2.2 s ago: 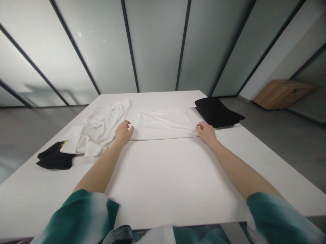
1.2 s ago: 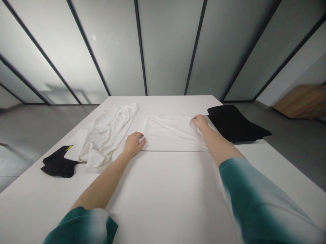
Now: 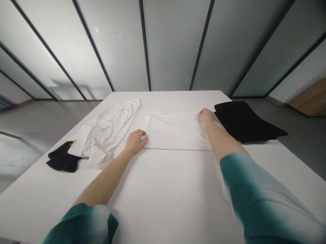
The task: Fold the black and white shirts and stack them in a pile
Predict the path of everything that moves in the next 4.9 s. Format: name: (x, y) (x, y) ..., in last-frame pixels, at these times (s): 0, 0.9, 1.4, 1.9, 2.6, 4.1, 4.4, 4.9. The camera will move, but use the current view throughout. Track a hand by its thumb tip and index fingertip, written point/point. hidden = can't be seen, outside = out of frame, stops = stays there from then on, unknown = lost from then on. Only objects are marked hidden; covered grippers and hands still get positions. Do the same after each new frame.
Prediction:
white shirt: (177, 131) (175, 130) (174, 130) (166, 132) (178, 137) (175, 137) (176, 137) (177, 133)
left hand: (146, 138)/(146, 136) (156, 143)/(155, 133) (155, 140)/(152, 132) (156, 141)/(151, 141) (164, 138)/(162, 130) (158, 130)/(154, 128) (158, 126)/(156, 123) (154, 120)/(154, 117)
right hand: (202, 113)/(201, 114) (186, 122)/(189, 118) (178, 147)/(177, 139) (184, 134)/(186, 132) (197, 135)/(198, 128) (200, 133)/(202, 134) (202, 129)/(200, 130) (207, 121)/(205, 119)

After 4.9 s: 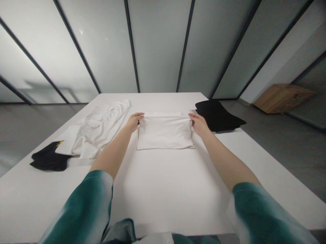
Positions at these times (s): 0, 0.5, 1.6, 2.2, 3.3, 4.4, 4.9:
white shirt: (165, 129) (165, 106) (163, 126) (164, 125) (165, 131) (165, 134) (164, 124)
left hand: (144, 118)/(144, 115) (144, 89)/(144, 87) (144, 132)/(144, 131) (150, 137)/(151, 130) (153, 134)/(152, 128) (154, 127)/(153, 129) (152, 112)/(152, 108)
right hand: (189, 117)/(188, 116) (190, 91)/(190, 90) (185, 130)/(184, 129) (176, 136)/(174, 130) (179, 129)/(179, 130) (178, 128)/(178, 129) (180, 114)/(181, 110)

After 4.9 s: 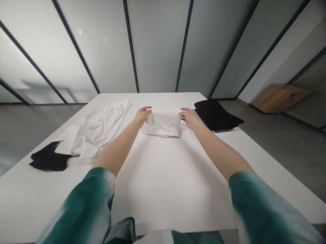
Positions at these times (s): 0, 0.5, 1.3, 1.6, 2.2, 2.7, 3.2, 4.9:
white shirt: (163, 123) (162, 127) (162, 127) (161, 127) (162, 128) (164, 133) (172, 126) (219, 110)
left hand: (151, 111)/(151, 107) (147, 128)/(147, 126) (150, 129)/(144, 124) (149, 129)/(145, 128) (150, 131)/(147, 128) (152, 133)/(150, 128) (148, 129)/(146, 125) (149, 133)/(147, 126)
right hand: (179, 114)/(181, 109) (179, 128)/(179, 128) (175, 127)/(176, 128) (172, 129)/(173, 128) (170, 128)/(170, 123) (170, 126)/(168, 127) (180, 120)/(178, 118) (225, 113)/(229, 110)

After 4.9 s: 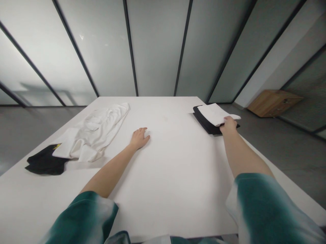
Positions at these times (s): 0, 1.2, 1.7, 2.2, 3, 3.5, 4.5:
white shirt: (94, 132) (94, 132) (94, 132) (94, 132) (93, 131) (108, 130) (118, 117)
left hand: (148, 136)/(147, 129) (148, 136)/(146, 131) (148, 136)/(146, 131) (147, 136)/(145, 131) (120, 129)/(114, 129) (135, 129)/(134, 132) (108, 92)/(110, 97)
right hand: (223, 117)/(227, 114) (179, 135)/(177, 131) stops

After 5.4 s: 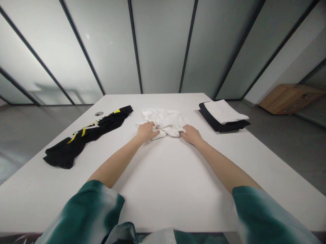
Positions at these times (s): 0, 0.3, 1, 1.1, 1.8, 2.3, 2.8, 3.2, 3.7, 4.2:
left hand: (158, 131)/(154, 127) (145, 124)/(144, 121) (165, 126)/(163, 130) (162, 124)/(162, 127) (150, 127)/(150, 118) (162, 135)/(162, 124) (162, 132)/(164, 131) (165, 118)/(163, 120) (152, 121)/(145, 112) (149, 130)/(152, 125)
right hand: (181, 132)/(182, 131) (184, 133)/(182, 131) (179, 132)/(176, 126) (176, 138)/(175, 127) (178, 134)/(177, 133) (179, 138)/(176, 135) (181, 134)/(179, 126) (175, 132)/(176, 122) (192, 104)/(188, 107) (172, 134)/(169, 128)

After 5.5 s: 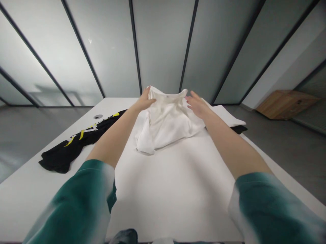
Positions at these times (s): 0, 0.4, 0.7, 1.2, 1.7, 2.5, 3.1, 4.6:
white shirt: (167, 121) (164, 125) (162, 125) (163, 121) (166, 121) (167, 132) (166, 133) (165, 139)
left hand: (154, 100)/(154, 93) (154, 135)/(146, 124) (141, 131)/(140, 130) (144, 118)/(144, 118) (160, 126)/(160, 130) (144, 128)/(144, 128) (147, 137)/(146, 135) (157, 133)/(152, 129)
right hand: (183, 99)/(182, 95) (170, 138)/(172, 132) (181, 129)/(181, 131) (180, 114)/(179, 113) (175, 136)/(172, 135) (200, 120)/(195, 123) (180, 139)/(181, 136) (174, 132)/(175, 126)

